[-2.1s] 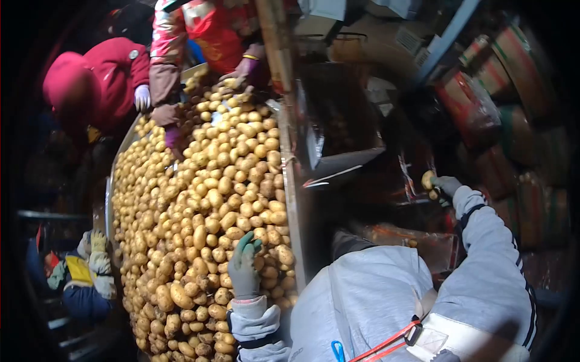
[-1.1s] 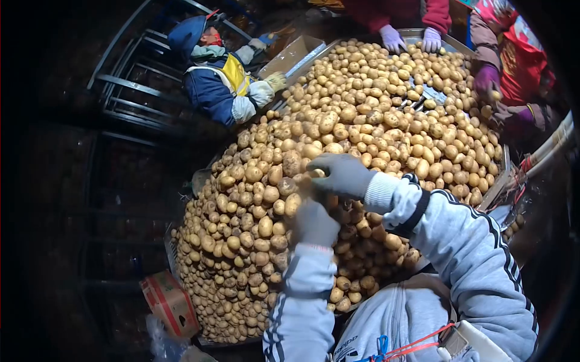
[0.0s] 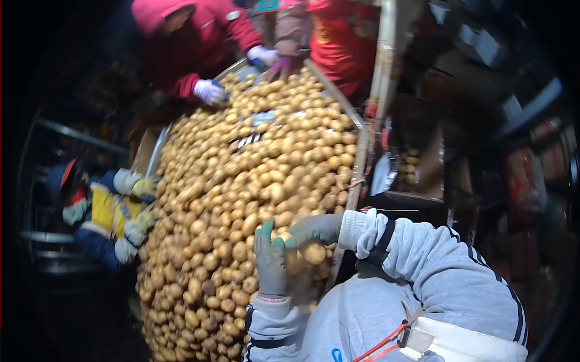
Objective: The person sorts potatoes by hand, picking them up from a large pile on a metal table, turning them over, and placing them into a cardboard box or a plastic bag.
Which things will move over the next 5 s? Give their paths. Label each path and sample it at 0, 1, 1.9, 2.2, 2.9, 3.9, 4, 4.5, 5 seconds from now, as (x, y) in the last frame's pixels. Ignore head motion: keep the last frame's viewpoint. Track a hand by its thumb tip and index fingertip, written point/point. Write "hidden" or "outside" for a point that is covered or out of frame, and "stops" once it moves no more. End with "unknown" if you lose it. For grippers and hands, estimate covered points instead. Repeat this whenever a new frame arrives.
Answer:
round yellow potato: (314, 253) (474, 226) hidden hidden hidden hidden hidden hidden hidden
oval yellow potato: (285, 240) (470, 210) hidden hidden hidden hidden hidden hidden hidden
large golden potato: hidden hidden hidden hidden (209, 178) (379, 211) (413, 206) hidden hidden
tan potato: hidden hidden hidden hidden (186, 215) (358, 190) (402, 181) hidden hidden
left hand: (285, 241)/(275, 224) (294, 231)/(299, 223) (231, 228)/(214, 220) (238, 224)/(224, 215) (191, 223)/(181, 216) (330, 202)/(326, 189) (335, 201)/(334, 189) (338, 222)/(337, 209) (181, 243)/(170, 236)
right hand: (294, 250)/(285, 251) (473, 207)/(470, 209) (315, 186)/(313, 190) (237, 176)/(238, 177) (203, 170)/(202, 177) (363, 194)/(355, 199) (406, 184)/(398, 186) (453, 197)/(454, 196) (308, 200)/(306, 205)

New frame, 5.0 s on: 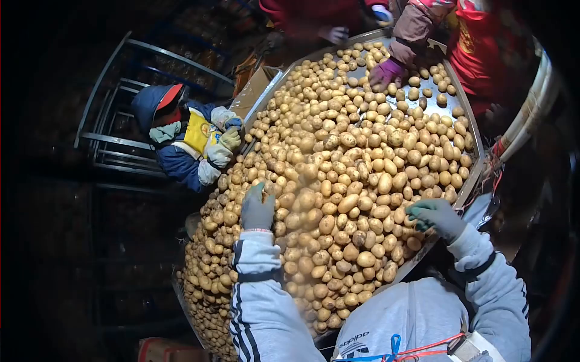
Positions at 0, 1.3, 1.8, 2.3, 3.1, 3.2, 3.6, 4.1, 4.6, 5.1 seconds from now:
large dirt-speckled potato: hidden (359, 210) (365, 218) (385, 219) (379, 268) (382, 275) (389, 288) (466, 283) hidden hidden
large brownish potato: hidden hidden hidden (281, 180) (358, 241) (363, 247) (383, 258) (478, 259) hidden hidden
left hand: (273, 195)/(263, 184) (273, 221)/(263, 207) (275, 196)/(268, 185) (288, 189)/(279, 170) (341, 241)/(347, 229) (343, 244)/(349, 230) (372, 259)/(380, 245) (379, 244)/(389, 235) (378, 241)/(384, 234) (359, 241)/(364, 232)
right hand: (414, 211)/(409, 213) (350, 192)/(346, 207) (356, 198)/(350, 211) (370, 204)/(362, 211) (363, 257)/(353, 226) (367, 262)/(359, 231) (380, 276)/(373, 242) (474, 263)/(477, 254) (520, 282)/(524, 280) (409, 195)/(406, 190)

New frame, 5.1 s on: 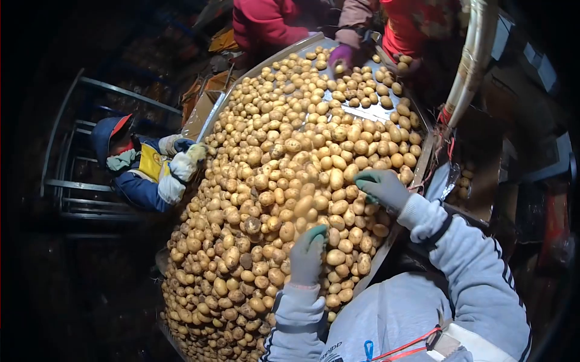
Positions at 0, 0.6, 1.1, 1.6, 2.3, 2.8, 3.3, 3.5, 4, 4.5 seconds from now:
blemished yellow potato: hidden (332, 137) (377, 161) (365, 172) (333, 203) (343, 227) (380, 218) (385, 213) (368, 216) (357, 221)
oval yellow potato with mud patch: hidden hidden hidden (313, 157) (309, 201) (322, 193) (333, 185) (338, 182) (344, 202) (335, 209)
left hand: (321, 238)/(324, 229) (286, 190)/(285, 182) (302, 147)/(299, 136) (304, 158)/(311, 147) (306, 210)/(299, 196) (341, 231)/(335, 218) (333, 193)/(327, 175) (339, 185)/(333, 170) (348, 215)/(335, 191) (341, 218)/(330, 215)
right hand: (360, 182)/(357, 179) (329, 133)/(325, 134) (371, 156)/(363, 156) (352, 144)/(340, 165) (327, 176)/(320, 178) (332, 209)/(325, 209) (367, 199)/(359, 201) (368, 191)/(357, 193) (349, 194)/(339, 202) (337, 202)/(335, 210)

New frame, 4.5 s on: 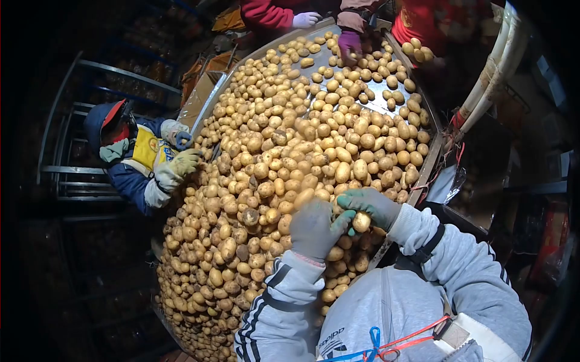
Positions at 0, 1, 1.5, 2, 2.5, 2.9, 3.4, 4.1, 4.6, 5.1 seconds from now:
blemished yellow potato: (361, 222) hidden hidden (320, 247) (329, 256) (335, 253) (337, 249) (344, 245) (350, 253) (346, 246)
oval yellow potato with mud patch: (338, 208) hidden hidden (294, 245) (303, 255) (311, 251) (314, 247) (317, 242) (326, 251) (323, 245)
left hand: (344, 217)/(333, 213) (340, 217)/(335, 219) (253, 211)/(243, 205) (301, 252)/(283, 235) (315, 258)/(293, 254) (320, 255)/(304, 247) (326, 249)/(313, 252) (327, 250)/(308, 251) (334, 260)/(318, 247) (334, 251)/(325, 249)
right hand: (341, 201)/(338, 208) (340, 228)/(330, 213) (325, 194)/(320, 189) (293, 235)/(293, 239) (296, 247)/(298, 249) (300, 242)/(306, 248) (304, 236)/(310, 243) (316, 233)/(312, 234) (321, 248)/(316, 249) (320, 234)/(317, 238)

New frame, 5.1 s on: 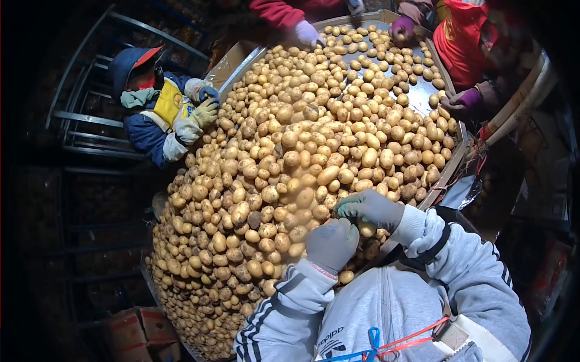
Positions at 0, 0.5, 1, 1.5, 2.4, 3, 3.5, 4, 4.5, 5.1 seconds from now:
blemished yellow potato: (367, 228) (366, 225) (375, 228) (375, 231) (376, 228) (420, 236) (510, 255) hidden hidden hidden
oval yellow potato with mud patch: (345, 222) (343, 215) (349, 219) (353, 225) (359, 211) (417, 212) hidden hidden hidden hidden
left hand: (353, 231)/(344, 228) (352, 227)/(334, 211) (357, 230)/(342, 204) (359, 232)/(345, 214) (363, 221)/(348, 221) (427, 229)/(421, 228) (405, 231)/(401, 228) (330, 228)/(330, 223) (304, 214)/(297, 204) (315, 199)/(303, 187)
right hand: (344, 211)/(339, 215) (342, 207)/(338, 212) (351, 216)/(351, 226) (353, 222)/(342, 217) (357, 195)/(348, 207) (425, 199)/(413, 206) (523, 241)/(520, 237) (437, 183)/(431, 179) (326, 186)/(324, 170) (371, 169)/(358, 182)

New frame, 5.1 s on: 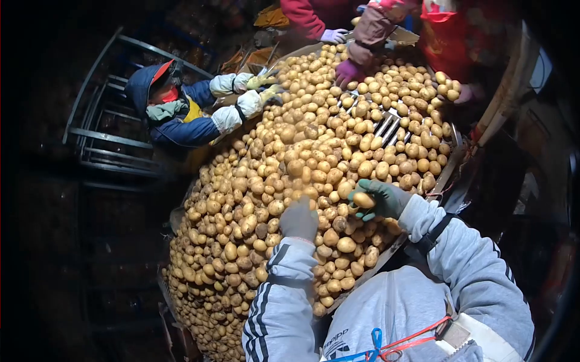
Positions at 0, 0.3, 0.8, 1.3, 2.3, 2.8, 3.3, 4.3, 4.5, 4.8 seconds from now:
oblong golden potato: (363, 200) (379, 221) (479, 204) hidden hidden hidden hidden hidden hidden hidden
yellow potato: hidden (333, 202) (476, 178) hidden hidden hidden hidden hidden hidden hidden
oblong tan potato: hidden hidden hidden hidden (377, 175) (381, 208) (415, 220) hidden hidden hidden
smooth oval yellow potato: hidden hidden hidden hidden (307, 160) (357, 193) (372, 211) hidden hidden hidden
left hand: (314, 210)/(303, 200) (337, 208)/(328, 202) (357, 194)/(354, 183) (373, 175)/(372, 164) (315, 159)/(307, 154) (360, 193)/(357, 183) (367, 186)/(382, 192) (361, 185)/(350, 172) (328, 196)/(315, 182) (275, 202)/(264, 194)
right hand: (361, 180)/(351, 193) (359, 199)/(353, 209) (480, 179)/(475, 175) (417, 176)/(413, 171) (361, 155)/(355, 162) (362, 186)/(357, 193) (407, 194)/(400, 196) (348, 144)/(348, 144) (293, 153)/(294, 144) (293, 143)/(294, 147)

